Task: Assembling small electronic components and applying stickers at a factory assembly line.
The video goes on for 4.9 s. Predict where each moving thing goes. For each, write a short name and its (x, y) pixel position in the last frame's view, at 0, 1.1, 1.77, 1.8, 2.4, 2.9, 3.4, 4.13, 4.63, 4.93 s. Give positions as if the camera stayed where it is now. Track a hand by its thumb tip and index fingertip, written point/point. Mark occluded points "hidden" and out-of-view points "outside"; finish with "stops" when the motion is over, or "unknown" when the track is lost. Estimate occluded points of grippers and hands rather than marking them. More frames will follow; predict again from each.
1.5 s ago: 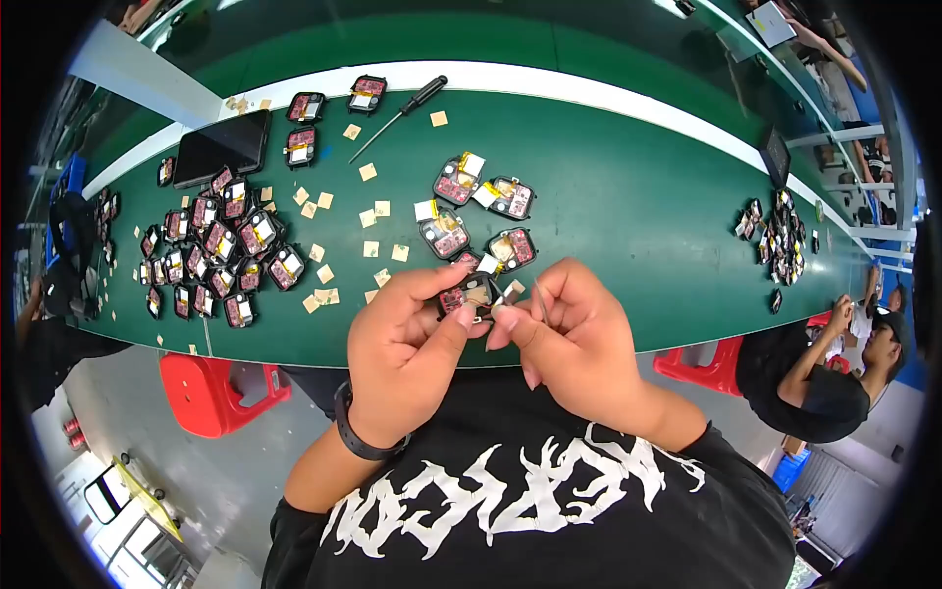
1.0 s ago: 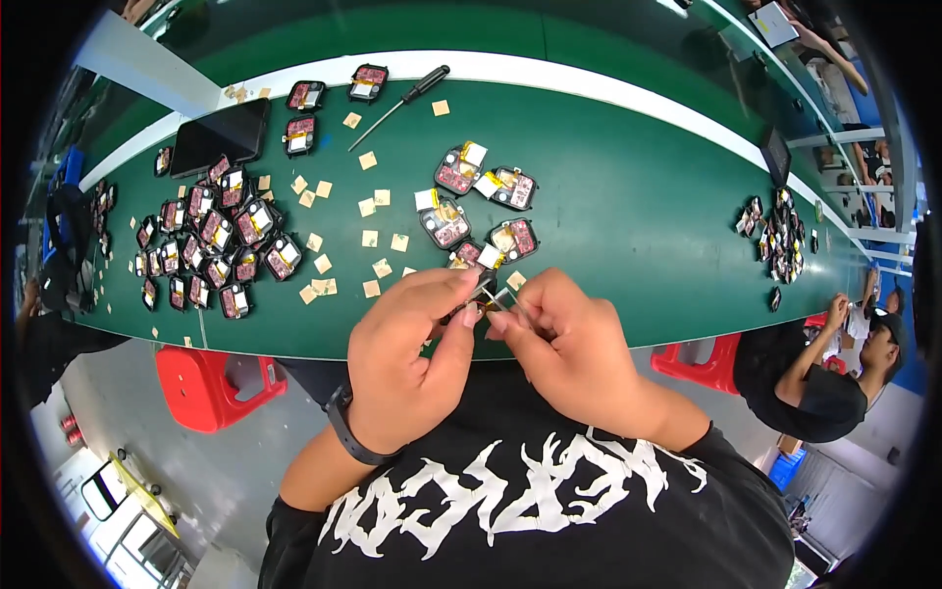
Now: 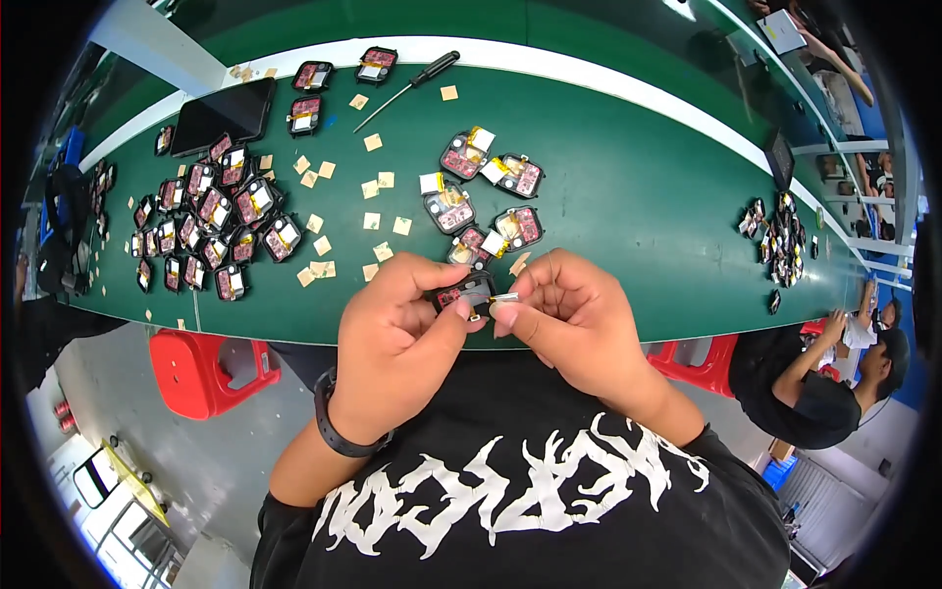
black electronic module with battery: (464, 296) (479, 301) (469, 299) (470, 297) (462, 329) (441, 354) (442, 360) (336, 300) (167, 203) hidden
black electronic module with battery: (518, 228) (518, 228) (518, 228) (518, 228) (518, 228) (518, 228) (518, 228) (518, 228) (529, 229) (525, 248)
left hand: (460, 307)/(464, 274) (470, 321)/(481, 282) (463, 313)/(465, 270) (464, 313)/(466, 271) (455, 359)/(467, 299) (425, 369)/(441, 323) (414, 385)/(437, 323) (318, 317)/(323, 268) (160, 202)/(149, 188) (349, 272)/(352, 211)
right hand: (497, 310)/(511, 307) (488, 294)/(502, 279) (494, 296)/(483, 273) (493, 294)/(482, 271) (481, 326)/(481, 308) (464, 368)/(458, 331) (461, 375)/(461, 338) (509, 292)/(519, 259) (531, 256)/(538, 208) (506, 286)/(532, 238)

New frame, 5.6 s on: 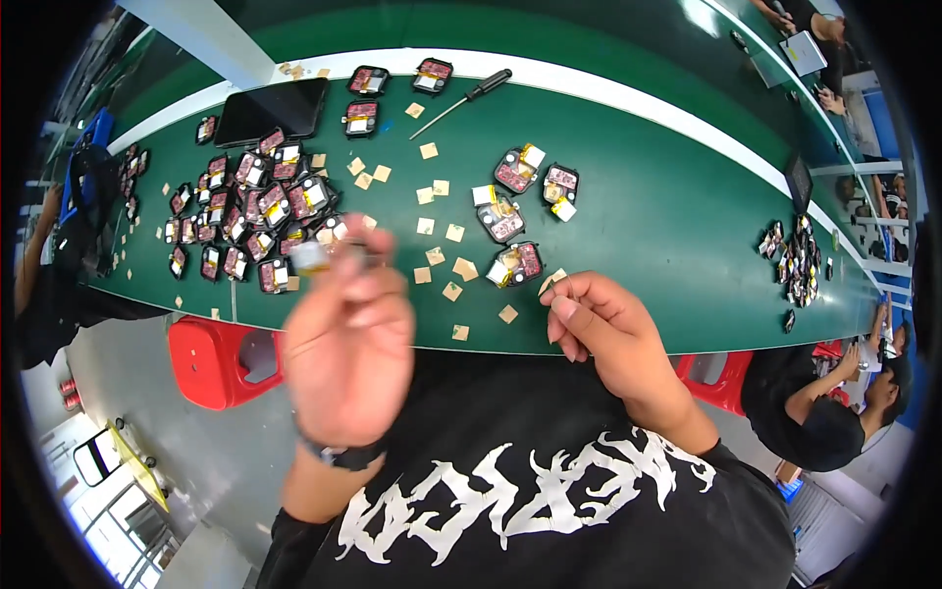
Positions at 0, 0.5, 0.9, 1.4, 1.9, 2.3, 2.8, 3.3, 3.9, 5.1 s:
black electronic module with battery: (341, 259) (476, 351) (484, 361) (478, 364) (475, 359) (479, 360) (476, 354) (481, 355) (490, 355) (490, 363)
left hand: (362, 278)/(380, 244) (491, 369)/(478, 313) (495, 378)/(484, 330) (486, 383)/(479, 340) (485, 378)/(482, 307) (484, 376)/(491, 307) (485, 368)/(494, 331) (483, 370)/(500, 324) (485, 371)/(508, 329) (489, 387)/(508, 313)
right hand: (562, 300)/(545, 303) (542, 340)/(570, 358) (549, 378)/(552, 350) (513, 379)/(528, 361) (530, 378)/(546, 364) (517, 380)/(532, 367) (526, 368)/(533, 321) (517, 375)/(514, 347) (521, 376)/(520, 356) (499, 374)/(511, 353)

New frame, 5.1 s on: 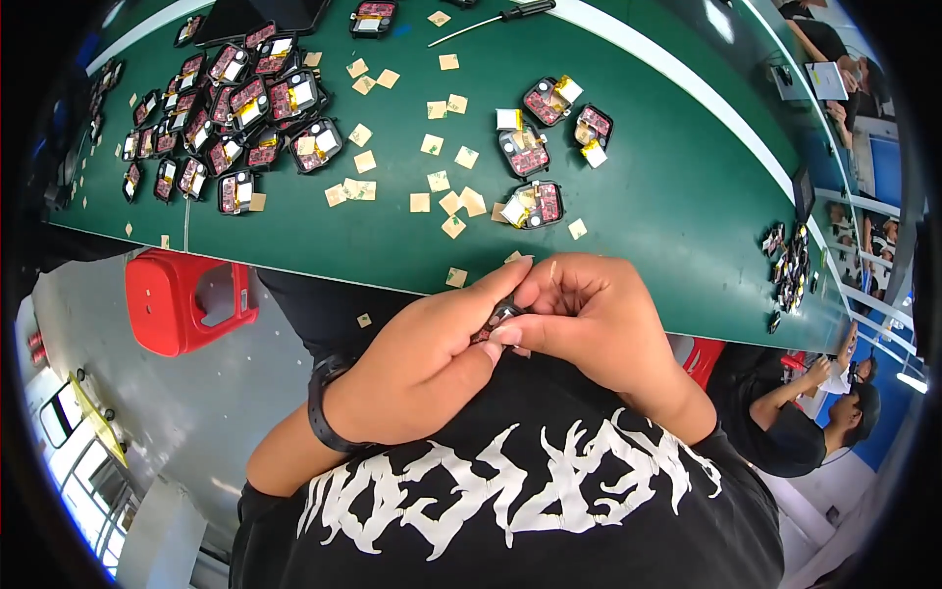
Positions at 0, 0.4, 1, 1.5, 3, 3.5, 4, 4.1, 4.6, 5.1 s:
black electronic module with battery: (503, 318) (492, 306) (486, 328) (467, 320) hidden hidden hidden hidden hidden hidden
black electronic module with battery: (524, 149) (524, 149) (524, 149) (524, 149) (519, 281) (463, 225) (459, 231) (459, 230) (484, 245) (494, 256)
metal tweezers: hidden hidden hidden hidden hidden hidden hidden (556, 298) (528, 253) (531, 270)
left hand: (494, 347)/(526, 259) (489, 326)/(499, 282) (444, 340)/(492, 278) (421, 344)/(471, 270) (506, 307)/(537, 220) (443, 217)/(464, 196) (460, 222)/(463, 204) (462, 223)/(464, 203) (485, 244)/(485, 218) (488, 254)/(492, 229)
right hand: (505, 332)/(520, 308) (521, 304)/(514, 300) (512, 324)/(508, 314) (507, 325)/(503, 307) (550, 258)/(502, 218) (569, 321)/(546, 323) (577, 306)/(568, 325) (561, 319)/(554, 318) (537, 275)/(557, 260) (541, 282)/(562, 269)

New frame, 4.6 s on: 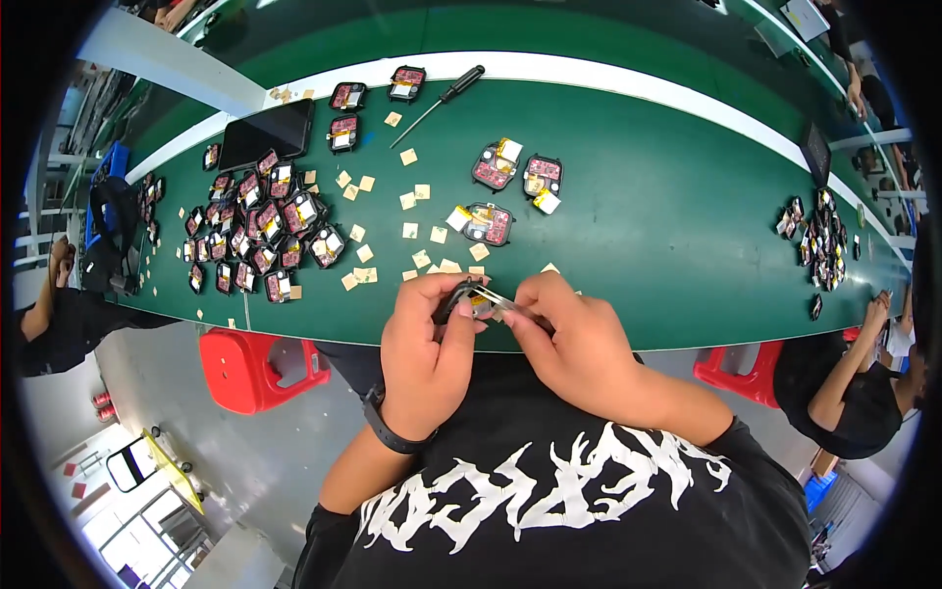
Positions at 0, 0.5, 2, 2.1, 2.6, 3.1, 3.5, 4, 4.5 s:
black electronic module with battery: (464, 302) (473, 310) (514, 318) (518, 323) (506, 335) (488, 329) (448, 328) (393, 338) (389, 343)
left hand: (463, 302)/(459, 280) (464, 309)/(467, 288) (519, 335)/(526, 299) (522, 346)/(531, 305) (505, 346)/(529, 312) (493, 346)/(503, 304) (445, 344)/(456, 318) (379, 364)/(394, 309) (376, 366)/(392, 317)
right hand: (514, 320)/(528, 304) (521, 324)/(534, 311) (531, 327)/(531, 311) (531, 328)/(540, 307) (516, 332)/(536, 323) (510, 321)/(511, 326) (467, 325)/(478, 324) (402, 331)/(415, 324) (404, 338)/(411, 332)

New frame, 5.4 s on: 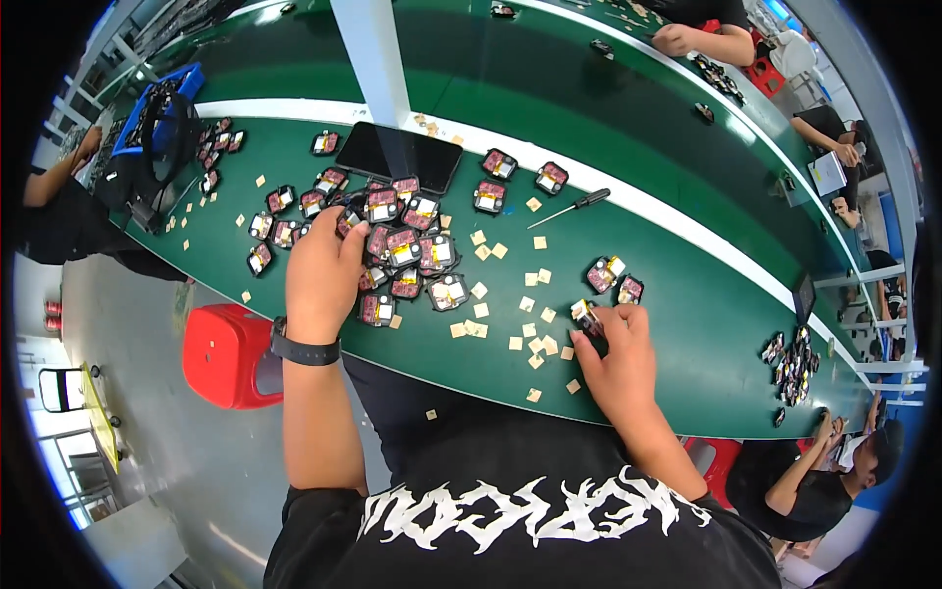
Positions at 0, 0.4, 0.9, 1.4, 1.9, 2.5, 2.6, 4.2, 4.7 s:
black electronic module with battery: (592, 327) (593, 341) (554, 362) (553, 358) (557, 363) (542, 362) (543, 362) (557, 365) (552, 364)
left hand: (357, 227)/(342, 209) (439, 295)/(424, 263) (560, 373)/(566, 338) (562, 368)/(569, 338) (563, 373)/(571, 353) (525, 367)/(546, 325) (522, 361)/(546, 317) (546, 381)/(569, 334) (545, 375)/(561, 328)
right hand: (580, 337)/(597, 315) (584, 349)/(593, 337) (588, 385)/(589, 372) (599, 376)/(607, 375) (591, 373)/(605, 375) (616, 358)/(606, 392) (622, 355)/(610, 395) (574, 374)/(576, 370) (572, 372)/(571, 365)

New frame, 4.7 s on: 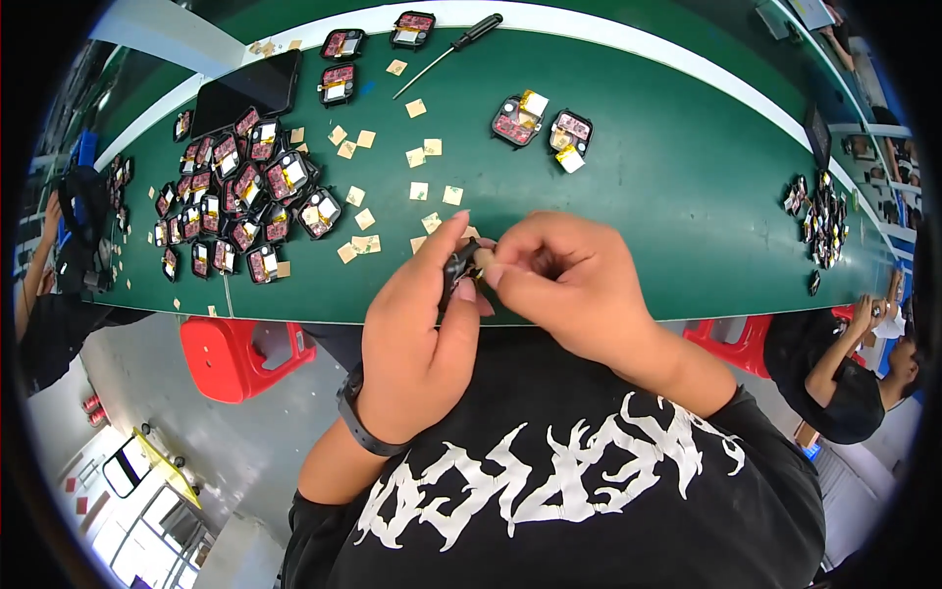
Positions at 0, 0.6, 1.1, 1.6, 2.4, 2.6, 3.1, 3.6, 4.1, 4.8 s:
black electronic module with battery: (462, 271) (442, 269) (477, 295) (492, 301) (487, 326) (483, 324) (483, 327) (465, 310) (441, 328) (383, 305)
metal tweezers: hidden (553, 252) (599, 283) (572, 317) (568, 292) (574, 298) (578, 294) (602, 233) (619, 181) hidden
left hand: (460, 288)/(459, 217) (448, 282)/(444, 220) (472, 307)/(479, 249) (489, 318)/(499, 255) (494, 335)/(493, 266) (486, 319)/(490, 275) (486, 335)/(478, 278) (462, 326)/(472, 288) (421, 354)/(445, 284) (359, 319)/(377, 259)
right hand: (500, 274)/(499, 263) (493, 282)/(488, 258) (523, 306)/(523, 299) (527, 315)/(516, 296) (516, 332)/(511, 318) (524, 326)/(499, 309) (516, 327)/(504, 320) (558, 263)/(547, 263) (577, 185)/(604, 141) (549, 249)/(571, 193)

